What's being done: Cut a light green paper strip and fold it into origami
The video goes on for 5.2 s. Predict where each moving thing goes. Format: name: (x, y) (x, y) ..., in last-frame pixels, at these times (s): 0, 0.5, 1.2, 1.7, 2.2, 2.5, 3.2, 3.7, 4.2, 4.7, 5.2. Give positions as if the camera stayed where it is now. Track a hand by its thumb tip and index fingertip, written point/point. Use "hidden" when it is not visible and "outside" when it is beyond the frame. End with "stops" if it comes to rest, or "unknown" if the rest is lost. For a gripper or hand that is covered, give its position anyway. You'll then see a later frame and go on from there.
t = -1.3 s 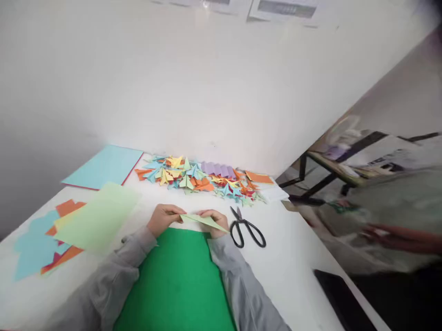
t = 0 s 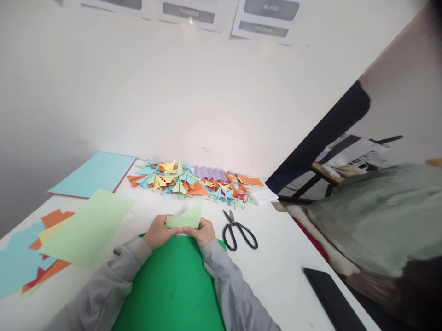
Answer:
folded light green paper strip: (186, 219) (186, 218) (184, 215) (183, 215) (182, 214) (183, 214) (180, 211) stops
left hand: (182, 230)/(181, 228) (182, 228)/(178, 227) (183, 226)/(180, 224) (181, 226)/(179, 223) (180, 224)/(177, 223) (183, 224)/(179, 219) (180, 222)/(176, 218) (181, 224)/(176, 220) (183, 225)/(178, 215) (182, 223)/(175, 210) (181, 222)/(175, 215)

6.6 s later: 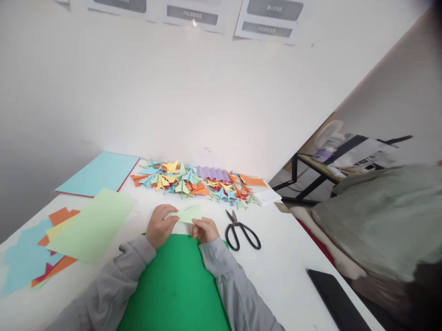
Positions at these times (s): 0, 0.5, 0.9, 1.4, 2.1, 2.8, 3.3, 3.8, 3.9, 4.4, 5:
folded light green paper strip: (189, 214) (188, 216) (185, 218) (188, 215) (184, 217) (180, 210) (185, 215) (193, 210) (192, 211) (191, 209) (189, 218)
left hand: (175, 218)/(180, 220) (180, 224)/(186, 225) (177, 221)/(180, 222) (172, 218)/(178, 214) (178, 225)/(185, 226) (169, 216)/(174, 217) (174, 220)/(180, 220) (168, 212)/(172, 212) (171, 213)/(174, 211) (179, 215)/(179, 220) (183, 224)/(183, 224)
right hand: (192, 219)/(194, 226) (187, 225)/(183, 225) (190, 224)/(187, 224) (195, 222)/(191, 221) (185, 228)/(183, 224) (204, 217)/(202, 212) (194, 222)/(188, 220) (203, 218)/(198, 215) (203, 219)/(198, 215) (196, 221)/(205, 205) (200, 214)/(198, 220)

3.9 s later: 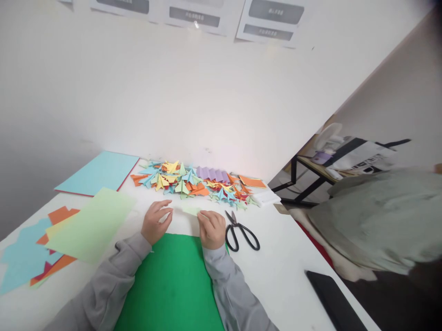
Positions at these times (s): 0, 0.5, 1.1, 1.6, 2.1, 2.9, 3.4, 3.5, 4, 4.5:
folded light green paper strip: (191, 211) (190, 209) (189, 218) (179, 239) (180, 241) (182, 234) (180, 227) (180, 227) (182, 227) (184, 231)
left hand: (171, 212)/(173, 211) (179, 215)/(178, 220) (182, 224)/(182, 223) (183, 223)/(178, 234) (181, 216)/(181, 228) (187, 241)/(187, 237) (188, 239)/(190, 233) (188, 238)/(189, 234) (186, 248)/(191, 240) (187, 227)/(192, 228)
right hand: (202, 219)/(197, 215) (196, 221)/(205, 205) (199, 214)/(197, 220) (185, 228)/(185, 233) (184, 231)/(187, 237) (188, 226)/(189, 232) (192, 221)/(194, 231) stops

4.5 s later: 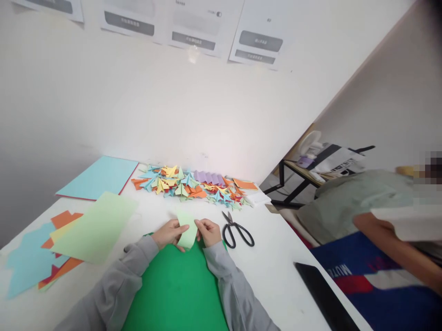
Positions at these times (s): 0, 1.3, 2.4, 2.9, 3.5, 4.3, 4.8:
folded light green paper strip: (187, 231) (170, 204) (172, 206) (171, 207) (170, 206) stops
black-handled scissors: (233, 228) (211, 211) (194, 230) stops
left hand: (191, 227)/(194, 228) (176, 209)/(177, 210) (180, 210)/(181, 207) (180, 211)/(184, 213) (179, 211)/(183, 212) stops
right hand: (196, 220)/(197, 229) (206, 211)/(207, 202) (197, 218)/(185, 215) (197, 218)/(180, 220) (199, 219)/(182, 216) stops

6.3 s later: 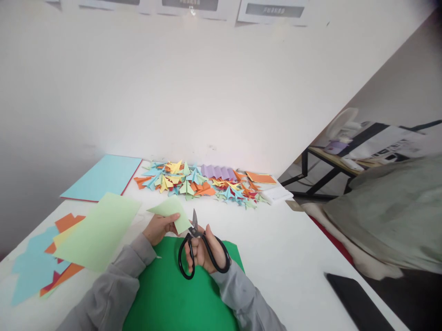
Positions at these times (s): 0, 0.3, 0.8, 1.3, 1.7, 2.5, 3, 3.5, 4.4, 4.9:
folded light green paper strip: (173, 211) (172, 211) (174, 213) (176, 215) (178, 216) stops
right hand: (206, 222)/(185, 221) (207, 221)/(184, 225) (206, 221)/(183, 227) (206, 221)/(182, 231) (206, 222)/(186, 221) (205, 224)/(184, 239) (205, 224)/(185, 246) (208, 220)/(189, 229) (206, 222)/(188, 223) (210, 220)/(188, 224)

